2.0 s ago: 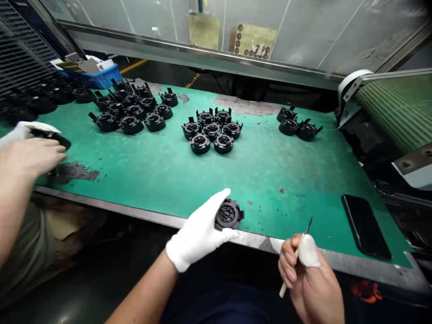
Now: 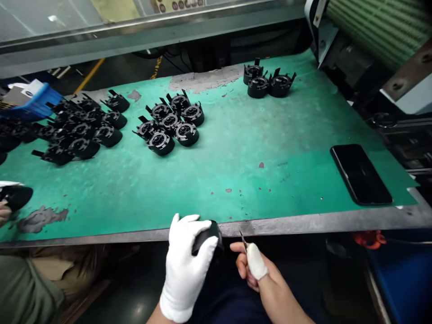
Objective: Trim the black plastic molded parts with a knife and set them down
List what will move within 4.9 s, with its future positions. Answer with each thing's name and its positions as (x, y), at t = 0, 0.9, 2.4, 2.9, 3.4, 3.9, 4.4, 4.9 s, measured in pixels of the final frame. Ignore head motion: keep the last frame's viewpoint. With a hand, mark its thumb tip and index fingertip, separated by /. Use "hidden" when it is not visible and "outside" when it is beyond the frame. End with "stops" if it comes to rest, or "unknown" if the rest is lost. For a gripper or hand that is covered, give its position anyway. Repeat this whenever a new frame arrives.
black round molded part: (208, 239) (204, 253) (206, 256) (204, 260) (204, 261) (205, 262) (204, 259) (205, 263)
small trimming knife: hidden (224, 235) (225, 247) (224, 239) (225, 240) (224, 241) (224, 240) (220, 239)
left hand: (209, 238)/(209, 228) (208, 242)/(207, 230) (216, 245)/(210, 229) (215, 246)/(213, 236) (215, 245)/(213, 237) (215, 244)/(214, 241) (215, 250)/(216, 249) (215, 252)/(217, 255)

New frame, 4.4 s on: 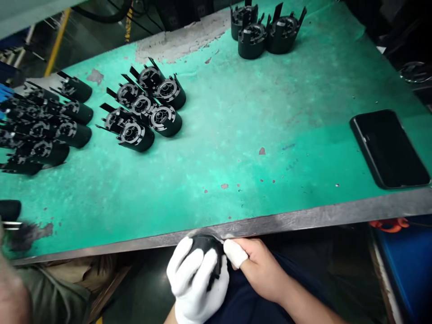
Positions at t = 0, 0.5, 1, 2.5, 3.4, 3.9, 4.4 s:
black round molded part: (206, 256) (207, 258) (206, 259) (146, 146) stops
black round molded part: (252, 41) (252, 41) (252, 41) (252, 41) (215, 98) (223, 204) (221, 208)
small trimming knife: (223, 242) (219, 241) (219, 244) (263, 43) (214, 85) (253, 211) (268, 154)
right hand: (226, 246)/(231, 267) (222, 245)/(229, 269) (224, 246)/(236, 266) (244, 51)/(247, 45) (206, 99)/(212, 102) (274, 217)/(248, 204) (284, 162)/(266, 153)

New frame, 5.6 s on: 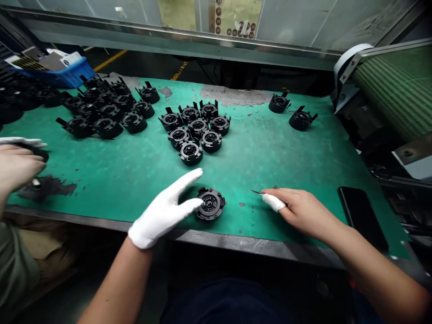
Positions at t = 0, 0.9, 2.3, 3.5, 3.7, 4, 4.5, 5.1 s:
black round molded part: (210, 204) (211, 211) (216, 209) (220, 209) (220, 208) (221, 208) (221, 209) (223, 212)
small trimming knife: (265, 195) (275, 174) (234, 212) (236, 213) (236, 212) (237, 210) (237, 212) (238, 200)
left hand: (208, 208)/(205, 176) (216, 226)/(215, 184) (231, 219)/(217, 190) (239, 229)/(218, 187) (238, 224)/(218, 186) stops
right hand: (274, 203)/(259, 195) (282, 185)/(270, 175) (257, 223)/(237, 207) (250, 219)/(237, 215) (251, 218)/(236, 212) (251, 218)/(239, 211) (255, 220)/(242, 211) (253, 211)/(243, 207)

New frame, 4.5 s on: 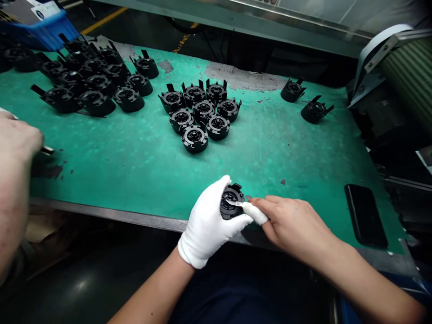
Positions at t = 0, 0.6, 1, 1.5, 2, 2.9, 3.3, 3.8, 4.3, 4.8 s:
small trimming knife: (244, 204) (246, 192) (247, 211) (244, 210) (248, 204) (246, 204) (244, 202) (258, 194) (248, 194) (251, 211)
left hand: (249, 216)/(227, 179) (249, 216)/(226, 177) (249, 217)/(225, 178) (249, 216)/(227, 178) (251, 221)/(228, 179) (251, 219)/(228, 179) (251, 220)/(228, 180) (246, 217)/(228, 219) (244, 212)/(225, 178) (247, 213)/(229, 181)
right hand: (264, 214)/(249, 204) (262, 205)/(251, 199) (261, 226)/(246, 221) (258, 223)/(245, 219) (266, 214)/(251, 211) (258, 211)/(245, 205) (259, 209)/(245, 202) (273, 205)/(255, 192) (261, 198)/(248, 193) (268, 217)/(251, 212)

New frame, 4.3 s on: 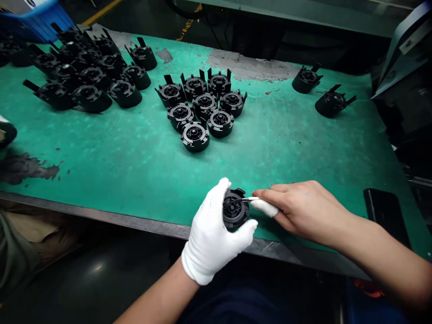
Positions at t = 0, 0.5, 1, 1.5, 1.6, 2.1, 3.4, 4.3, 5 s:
black round molded part: (234, 210) (235, 209) (235, 211) (241, 218) (241, 218) (241, 217) (237, 214) (241, 216) (243, 219)
small trimming knife: (252, 199) (256, 218) (252, 218) (262, 192) (269, 204) (266, 225) (263, 199) (264, 223) (264, 218)
left hand: (248, 221)/(227, 183) (252, 222)/(232, 187) (253, 222)/(231, 187) (254, 266)/(225, 221) (251, 255)/(221, 207) (256, 242)/(238, 195) (251, 264)/(228, 223) (256, 234)/(240, 197) (259, 234)/(244, 207)
right hand: (268, 205)/(253, 198) (275, 226)/(256, 219) (273, 234)/(249, 220) (272, 215)/(257, 194) (282, 222)/(261, 204) (285, 242)/(263, 224) (263, 219)/(253, 198) (282, 242)/(262, 223) (281, 232)/(264, 217)

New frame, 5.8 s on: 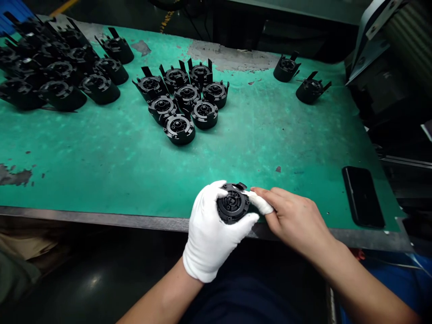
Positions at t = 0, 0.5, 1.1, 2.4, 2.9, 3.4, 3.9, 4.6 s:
black round molded part: (233, 203) (234, 204) (235, 203) (225, 202) (225, 199) (228, 210) (228, 210) (235, 206)
small trimming knife: (248, 193) (250, 194) (259, 217) (255, 209) (249, 198) (249, 219) (247, 223) (253, 216)
left hand: (250, 215)/(228, 194) (253, 216)/(230, 194) (254, 218)/(223, 183) (238, 225)/(232, 179) (236, 223)/(235, 179) (247, 225)/(223, 186) (245, 226)/(222, 187) (252, 227)/(231, 185)
right hand: (264, 202)/(252, 191) (266, 203)/(254, 193) (275, 228)/(258, 213) (271, 217)/(257, 208) (272, 206)/(252, 196) (268, 233)/(250, 228) (264, 234)/(250, 234) (271, 231)/(252, 221)

